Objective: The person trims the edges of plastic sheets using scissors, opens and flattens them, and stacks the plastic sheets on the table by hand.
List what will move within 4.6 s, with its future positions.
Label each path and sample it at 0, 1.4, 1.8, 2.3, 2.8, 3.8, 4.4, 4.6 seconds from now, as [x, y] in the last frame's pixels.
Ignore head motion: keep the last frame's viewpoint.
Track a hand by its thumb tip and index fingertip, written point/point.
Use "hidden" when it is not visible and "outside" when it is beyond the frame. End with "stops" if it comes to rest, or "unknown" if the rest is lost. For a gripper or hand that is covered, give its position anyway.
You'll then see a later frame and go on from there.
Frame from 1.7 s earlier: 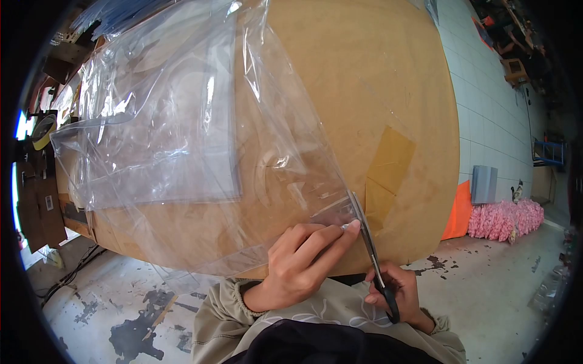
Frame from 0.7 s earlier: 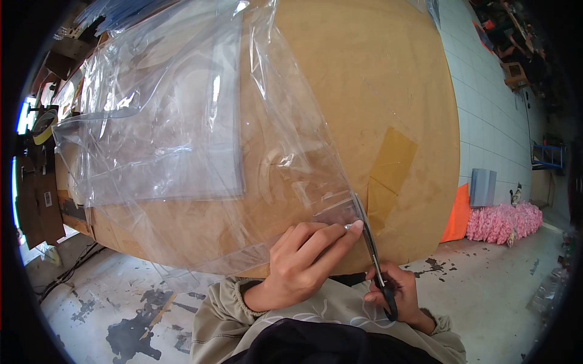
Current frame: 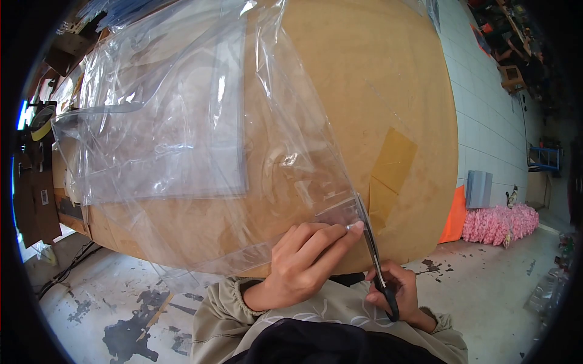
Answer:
black-handled scissors: [375, 260] [423, 238] [395, 156] stops
clear plastic bag: [215, 162] [214, 162] [204, 166] [222, 168] [236, 166] [228, 170] [232, 166] [231, 162]
thin clear plastic strip: hidden [358, 236] [337, 244] [340, 257] hidden hidden hidden hidden
left hand: [336, 251]/[356, 229] [327, 244]/[347, 225] [308, 260]/[329, 234] [333, 255]/[328, 213] [336, 265]/[342, 224] [301, 260]/[306, 225] [348, 269]/[346, 272] [330, 267]/[339, 267]
right hand: [359, 300]/[368, 277] [394, 277]/[411, 246] [397, 223]/[402, 197] [341, 273]/[345, 272] [456, 59]/[467, 54] unknown

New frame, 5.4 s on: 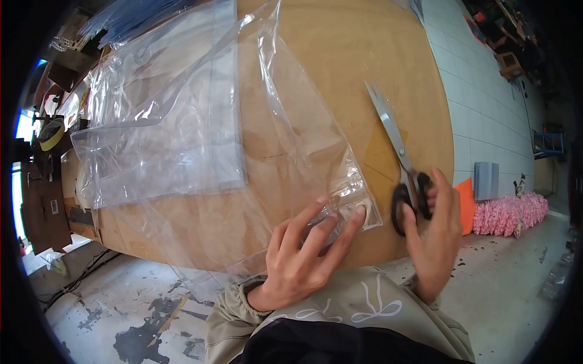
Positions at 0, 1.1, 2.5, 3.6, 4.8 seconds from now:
black-handled scissors: [402, 155] [388, 249] [391, 246] stops
left hand: [326, 235]/[359, 213] [322, 236]/[367, 217] [321, 236]/[367, 216] [317, 240]/[370, 217] [315, 240]/[368, 218]
right hand: [405, 211]/[430, 172] [372, 295]/[379, 268] [379, 294]/[385, 264] [374, 295]/[382, 264] [371, 291]/[384, 263]

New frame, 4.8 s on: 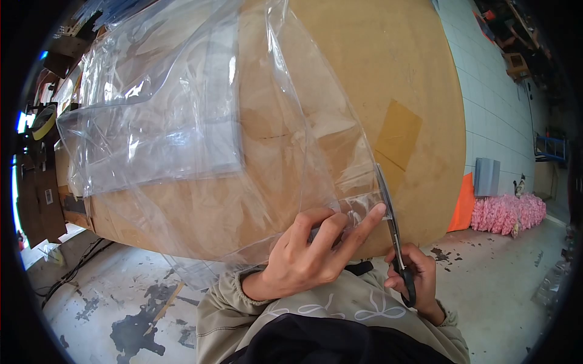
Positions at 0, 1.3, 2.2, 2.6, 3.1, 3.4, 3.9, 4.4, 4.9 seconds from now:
black-handled scissors: [395, 237] [403, 125] stops
clear plastic bag: [223, 155] [210, 148] [213, 140] [217, 145] [221, 152] [229, 159] [240, 159] [261, 145] [302, 123]
thin clear plastic strip: hidden [365, 209] outside hidden hidden hidden hidden hidden hidden
left hand: [317, 230]/[377, 209] [313, 229]/[325, 209] [308, 234]/[325, 214] unknown
right hand: [374, 286]/[389, 257] [374, 188]/[376, 185] unknown

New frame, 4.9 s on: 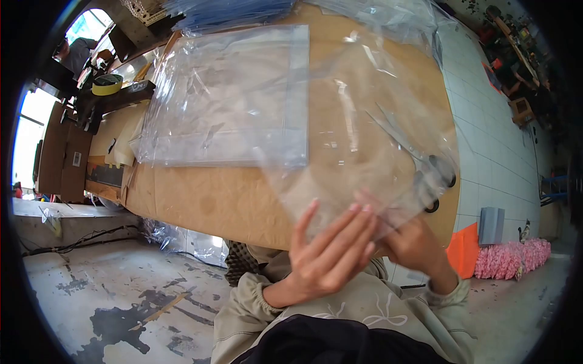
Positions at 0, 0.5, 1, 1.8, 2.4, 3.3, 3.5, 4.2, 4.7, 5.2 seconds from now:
clear plastic bag: [355, 136] [383, 126] [378, 121] [365, 105] [361, 105] [361, 102] [361, 99] [365, 108] [360, 112] [360, 113]
left hand: [362, 238]/[367, 218] [413, 229]/[414, 213] [274, 91]/[250, 49] [282, 92]/[261, 56] [303, 136]/[303, 112] [305, 114]/[288, 58] [288, 77]/[282, 57] [289, 69]/[305, 83] [284, 80]/[286, 87] [281, 67]/[279, 70]
right hand: [375, 232]/[360, 208] [300, 70]/[301, 60] [297, 81]/[298, 64] [305, 74]/[308, 32] [300, 70]/[287, 58] [296, 64]/[282, 50] [298, 58]/[283, 46] [295, 65]/[288, 58] [299, 61]/[294, 51] [298, 70]/[287, 55]

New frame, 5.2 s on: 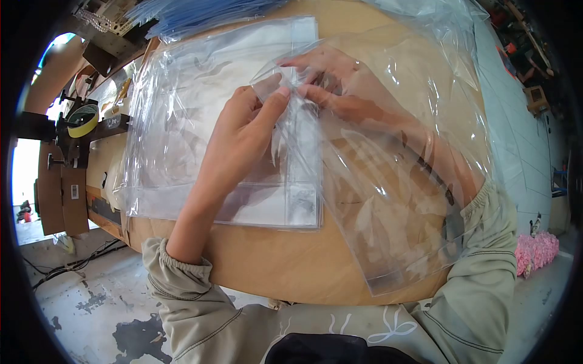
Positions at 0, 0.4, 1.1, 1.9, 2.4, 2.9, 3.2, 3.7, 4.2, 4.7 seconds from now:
clear plastic bag: [390, 155] [392, 154] [401, 160] [395, 151] [395, 139] [403, 141] [402, 138] [399, 132] [401, 141] [392, 148]
left hand: [279, 91]/[278, 88] [271, 72]/[271, 77] [284, 64]/[280, 80] [285, 88]/[279, 79] [277, 63]/[276, 77] [286, 64]/[270, 59] [338, 129]/[322, 60] [337, 132]/[328, 74] [319, 106]/[294, 54] [292, 62]/[284, 73]
right hand: [304, 89]/[288, 66] [303, 82]/[291, 64] [344, 135]/[323, 100] [347, 259]/[350, 196] [345, 261]/[349, 195] [363, 283]/[356, 215] [362, 223]/[354, 165] [372, 87]/[388, 30] [417, 52]/[432, 22] [334, 192]/[307, 132]

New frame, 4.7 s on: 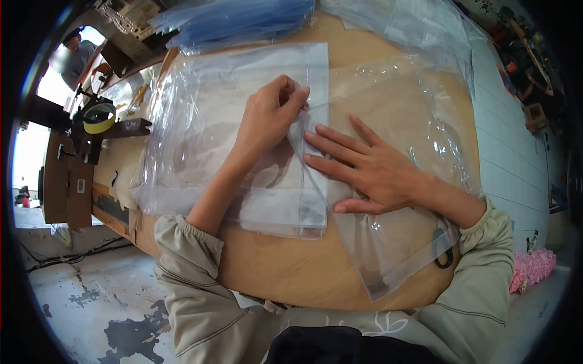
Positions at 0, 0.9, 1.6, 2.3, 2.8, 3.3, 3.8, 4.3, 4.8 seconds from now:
clear plastic bag: [387, 168] [399, 172] [385, 248] [374, 235] [357, 210] [353, 220] [353, 223] [351, 217] [354, 201]
left hand: [305, 89]/[297, 98] [296, 81]/[296, 88] [335, 111]/[321, 81] [284, 181]/[260, 193] [244, 148]/[237, 141] [240, 148]/[239, 141] [269, 272]/[246, 240] [271, 264]/[265, 251] [261, 268]/[258, 263]
right hand: [336, 205]/[315, 152] [471, 161]/[477, 145] [458, 171]/[465, 165] [438, 167]/[454, 155] [402, 120]/[415, 104] [272, 102]/[275, 98] [268, 104]/[280, 101] [233, 151]/[253, 151] [243, 126]/[263, 119]

